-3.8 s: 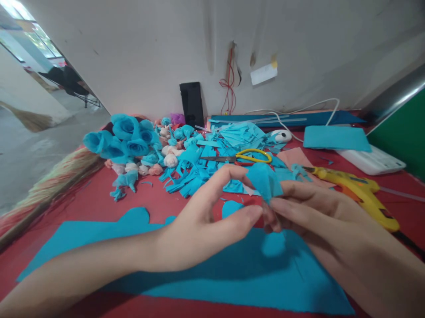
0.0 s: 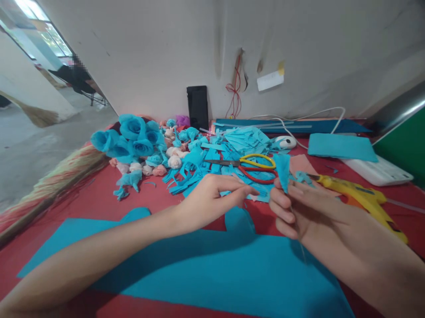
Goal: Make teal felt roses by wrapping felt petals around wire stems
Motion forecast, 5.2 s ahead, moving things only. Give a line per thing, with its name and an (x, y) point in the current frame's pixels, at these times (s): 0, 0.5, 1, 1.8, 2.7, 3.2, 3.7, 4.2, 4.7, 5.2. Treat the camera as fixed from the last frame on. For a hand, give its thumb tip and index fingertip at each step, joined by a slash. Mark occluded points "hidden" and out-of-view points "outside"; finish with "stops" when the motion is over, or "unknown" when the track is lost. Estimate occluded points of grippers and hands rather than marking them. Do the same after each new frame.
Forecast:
teal felt rose on a wire stem: (282, 171) (262, 183) (311, 152) (285, 163) (279, 168) (269, 174) (266, 186) (267, 188) (269, 189) (270, 191)
left hand: (250, 191)/(256, 207) (263, 204)/(264, 212) (238, 174)/(233, 187) (223, 169)/(227, 168) (225, 173)/(233, 145) (238, 180)/(249, 157) (261, 200)/(260, 202) (261, 201)/(260, 205) (266, 200)/(260, 205) (265, 203)/(260, 207)
right hand: (287, 184)/(294, 201) (263, 197)/(272, 208) (311, 169)/(309, 186) (287, 195)/(309, 193) (288, 173)/(293, 197) (275, 184)/(287, 203) (271, 202)/(274, 204) (271, 206)/(275, 206) (265, 208)/(277, 237) (263, 206)/(263, 204)

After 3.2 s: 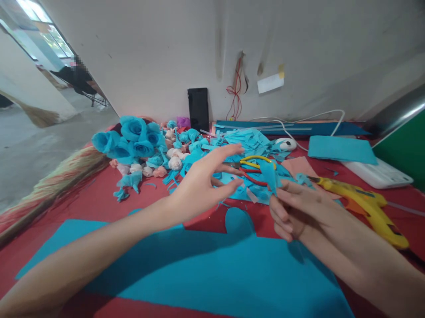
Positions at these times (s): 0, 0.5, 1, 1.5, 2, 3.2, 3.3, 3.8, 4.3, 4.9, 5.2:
teal felt rose on a wire stem: (270, 178) (267, 189) (268, 191) (270, 192) (271, 195) (278, 192) (277, 192) (271, 196) (269, 197) (269, 193) (270, 192)
left hand: (239, 183)/(250, 160) (262, 204)/(262, 205) (262, 204)/(261, 208) (267, 204)/(261, 208) (267, 206)/(262, 211) (265, 206)/(271, 214) (266, 209)/(270, 215) (271, 213)/(261, 215) (269, 209)/(258, 213) (274, 209)/(258, 211) (277, 209)/(258, 211)
right hand: (276, 187)/(288, 206) (272, 205)/(275, 208) (273, 210)/(276, 210) (267, 211)/(278, 241) (264, 209)/(264, 207) (276, 205)/(278, 203) (275, 208)/(277, 203) (273, 212)/(271, 206) (273, 212)/(270, 206) (274, 205)/(270, 200) (277, 200)/(268, 197)

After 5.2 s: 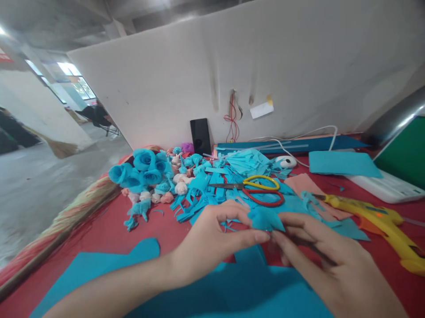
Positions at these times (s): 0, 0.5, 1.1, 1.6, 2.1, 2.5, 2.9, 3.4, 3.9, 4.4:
teal felt rose on a wire stem: (266, 220) (266, 220) (272, 214) (271, 221) (265, 227) (270, 221) (271, 216) (269, 228) stops
left hand: (272, 237)/(257, 239) (271, 238)/(258, 240) (279, 255)/(269, 258) (263, 237)/(264, 229) (257, 229)/(262, 240) (271, 246)/(269, 253) (268, 251)/(268, 257) (262, 238)/(263, 246) (259, 235)/(261, 241) (266, 247)/(268, 241)
right hand: (272, 227)/(267, 224) (274, 232)/(268, 228) (280, 224)/(271, 219) (280, 237)/(272, 231) (275, 240)/(269, 239) (272, 236)/(274, 232) (271, 226)/(283, 258) (267, 238)/(272, 259) (264, 242)/(272, 245) (274, 250)/(274, 246)

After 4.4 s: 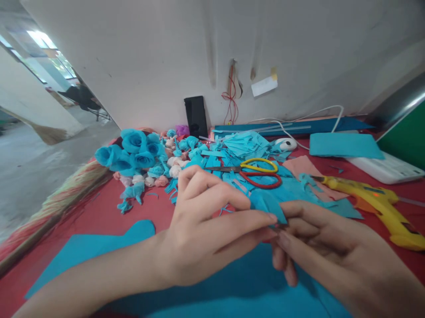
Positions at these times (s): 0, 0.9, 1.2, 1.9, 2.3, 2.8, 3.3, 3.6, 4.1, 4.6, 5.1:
teal felt rose on a wire stem: (270, 208) (270, 208) (269, 208) (270, 206) (272, 196) (273, 191) stops
left hand: (267, 228)/(269, 222) (261, 221)/(265, 224) (263, 226)/(266, 228) (250, 212)/(256, 223) (256, 198)/(254, 202) (250, 193)/(260, 191) (249, 196)/(255, 192) (246, 208)/(252, 191) (248, 210)/(244, 188) (265, 217)/(246, 188) (255, 204)/(241, 193)
right hand: (275, 231)/(275, 227) (273, 225)/(273, 223) (274, 229)/(273, 225) (270, 219)/(267, 225) (269, 208)/(288, 257) (273, 204)/(283, 225) (273, 204)/(288, 245) (271, 204)/(288, 251) (284, 198)/(284, 224) (279, 198)/(281, 225) (274, 202)/(278, 219)

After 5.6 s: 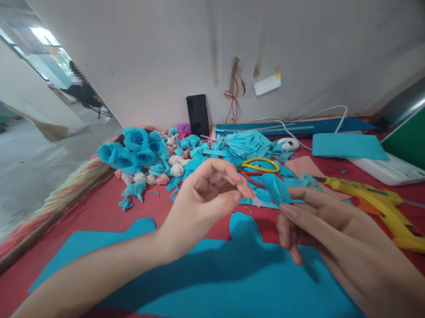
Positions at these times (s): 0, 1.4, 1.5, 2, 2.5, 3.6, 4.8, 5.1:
teal felt rose on a wire stem: (276, 189) (277, 186) (277, 186) (278, 179) (293, 160) (252, 195) (256, 182) (256, 182)
left hand: (244, 189)/(239, 185) (237, 177)/(234, 174) (234, 179)/(233, 177) (227, 162)/(238, 156) (216, 154)/(218, 177) (256, 209)/(234, 191) (256, 198)/(245, 224) (253, 197)/(248, 221)
right hand: (277, 202)/(290, 239) (275, 196)/(283, 225) (277, 197)/(284, 224) (272, 197)/(282, 202) (263, 181)/(294, 194) (257, 213)/(238, 199) (249, 202)/(242, 236) (247, 204)/(244, 239)

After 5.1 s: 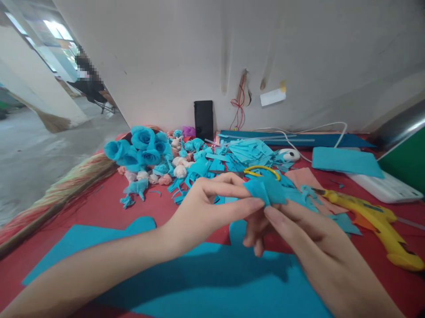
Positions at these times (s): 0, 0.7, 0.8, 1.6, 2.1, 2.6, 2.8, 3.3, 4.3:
teal felt rose on a wire stem: (266, 190) (262, 199) (263, 201) (264, 208) (267, 204) (275, 201) stops
left hand: (262, 203)/(257, 225) (262, 207)/(254, 213) (263, 209)/(251, 214) (254, 216)/(255, 219) (259, 211)/(257, 200) (263, 209)/(258, 212) (261, 209)/(256, 213) (258, 209)/(251, 221) (255, 203)/(252, 214)
right hand: (256, 209)/(252, 241) (259, 215)/(259, 250) (259, 214)/(263, 246) (262, 224)/(267, 272) (265, 218)/(264, 261) (261, 213)/(259, 240) (262, 215)/(257, 239) (256, 216)/(256, 253) (257, 220)/(256, 253)

